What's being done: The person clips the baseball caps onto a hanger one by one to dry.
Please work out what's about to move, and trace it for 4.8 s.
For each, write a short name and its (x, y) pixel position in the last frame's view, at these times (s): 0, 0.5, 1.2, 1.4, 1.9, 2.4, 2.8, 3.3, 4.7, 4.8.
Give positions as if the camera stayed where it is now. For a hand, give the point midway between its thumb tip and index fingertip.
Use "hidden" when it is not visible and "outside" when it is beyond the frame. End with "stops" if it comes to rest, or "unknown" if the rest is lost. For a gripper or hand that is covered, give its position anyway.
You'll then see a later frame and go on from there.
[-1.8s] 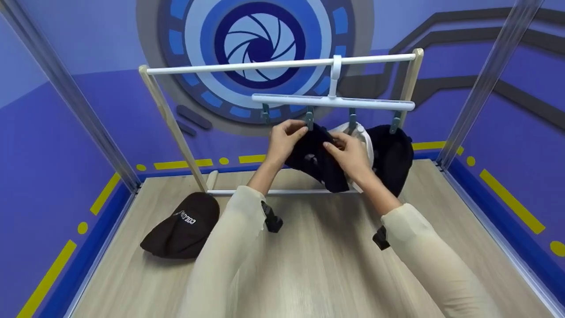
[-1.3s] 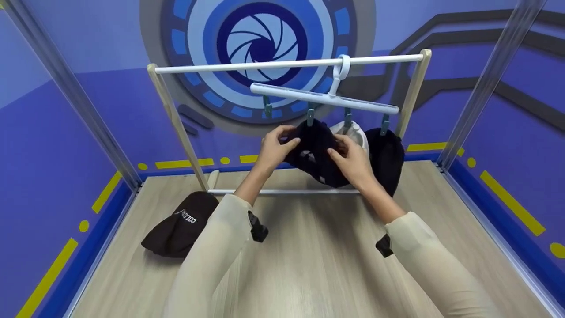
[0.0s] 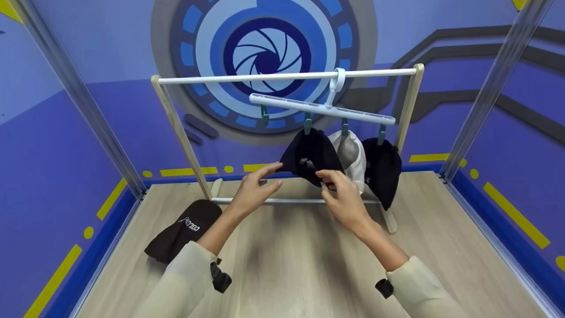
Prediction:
left hand: (285, 176) (265, 192) (237, 207) (233, 212) (227, 222) (218, 232) (214, 234) (209, 235) (171, 252) (170, 251)
right hand: (322, 183) (306, 194) (284, 210) (279, 212) (268, 221) (258, 228) (253, 233) (241, 237) (215, 256) (214, 254)

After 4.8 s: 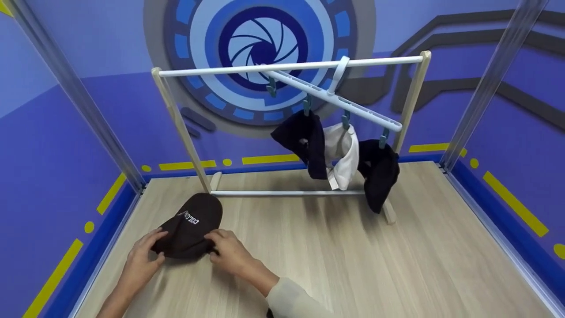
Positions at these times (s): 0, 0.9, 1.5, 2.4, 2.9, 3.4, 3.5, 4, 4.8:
brown baseball cap with white lettering: (189, 229) (187, 227) (189, 227) (197, 228) (200, 226) stops
left hand: (170, 245) (154, 246) (164, 242) (182, 244) (184, 244) (183, 243) (183, 243) (183, 246) (184, 239)
right hand: (214, 247) (195, 253) (195, 257) (200, 252) (204, 247) (205, 246) unknown

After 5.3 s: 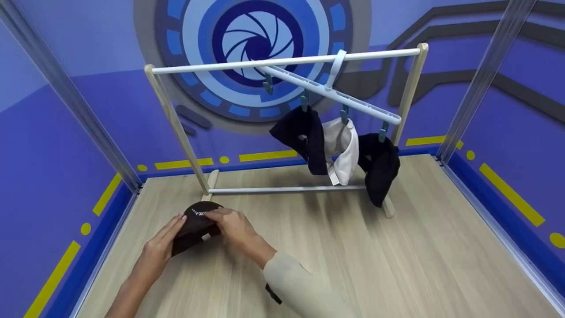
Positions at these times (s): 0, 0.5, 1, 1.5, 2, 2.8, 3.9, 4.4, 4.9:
brown baseball cap with white lettering: (197, 226) (195, 223) (202, 215) (215, 207) (223, 203) (235, 197) (244, 191) (249, 187) (256, 178)
left hand: (183, 230) (182, 217) (188, 204) (203, 197) (210, 192) (224, 187) (235, 182) (241, 178) (250, 171)
right hand: (215, 218) (216, 201) (225, 193) (234, 187) (238, 184) (249, 180) (257, 175) (261, 171) (267, 164)

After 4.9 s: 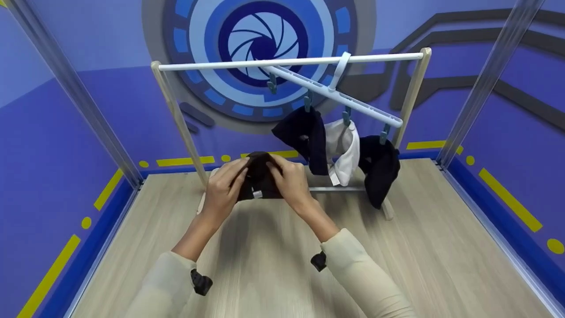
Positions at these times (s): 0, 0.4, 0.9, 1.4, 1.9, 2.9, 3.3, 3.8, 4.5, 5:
brown baseball cap with white lettering: (259, 177) (262, 171) (264, 164) (267, 161) (268, 158) (267, 155) (269, 151) (271, 146) (275, 144) (279, 144)
left hand: (252, 169) (256, 163) (257, 155) (261, 151) (260, 142) (264, 127) (268, 118) (269, 112) (275, 107) (267, 86)
right hand: (269, 163) (273, 157) (274, 149) (278, 147) (280, 144) (283, 140) (285, 136) (287, 128) (290, 118) (295, 122)

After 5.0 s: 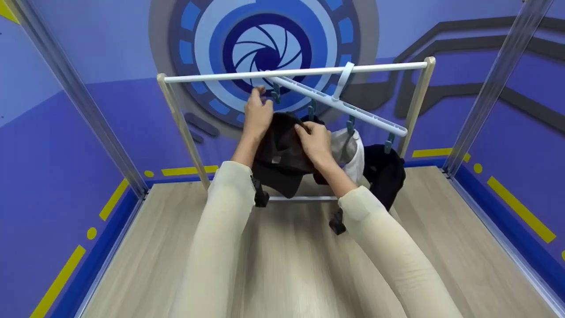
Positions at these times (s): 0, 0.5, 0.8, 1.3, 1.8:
brown baseball cap with white lettering: (282, 154) (286, 154) (285, 156) (287, 162) (286, 164)
left hand: (270, 97) (278, 91) (280, 96) (282, 106) (280, 111)
right hand: (299, 131) (304, 131) (305, 131) (307, 138) (307, 141)

